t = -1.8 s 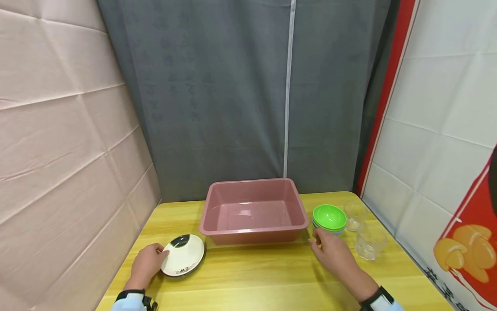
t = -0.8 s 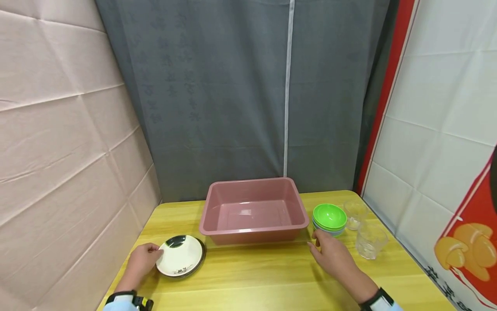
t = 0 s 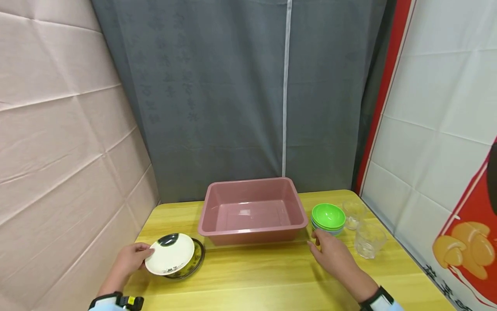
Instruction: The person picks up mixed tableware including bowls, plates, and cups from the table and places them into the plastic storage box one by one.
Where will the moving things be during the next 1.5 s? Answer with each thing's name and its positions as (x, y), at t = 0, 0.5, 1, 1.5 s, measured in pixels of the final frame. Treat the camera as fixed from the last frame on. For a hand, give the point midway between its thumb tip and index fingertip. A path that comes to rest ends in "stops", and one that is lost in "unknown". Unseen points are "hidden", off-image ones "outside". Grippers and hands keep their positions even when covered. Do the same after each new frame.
white plate with black patch: (170, 254) (169, 244) (182, 234) (204, 227)
left hand: (150, 254) (149, 241) (163, 230) (185, 222)
right hand: (311, 244) (310, 242) (306, 235) (296, 226)

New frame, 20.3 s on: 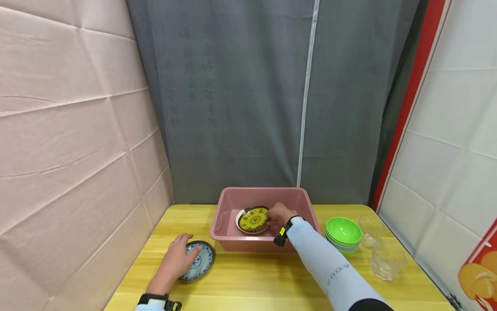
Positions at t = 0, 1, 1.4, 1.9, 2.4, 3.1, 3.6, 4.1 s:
left hand: (194, 244) (195, 243) (196, 243) (196, 242) (192, 244) (174, 255) (170, 261) (168, 258)
right hand: (267, 218) (263, 221) (272, 211) (308, 214) (328, 230) (333, 241) stops

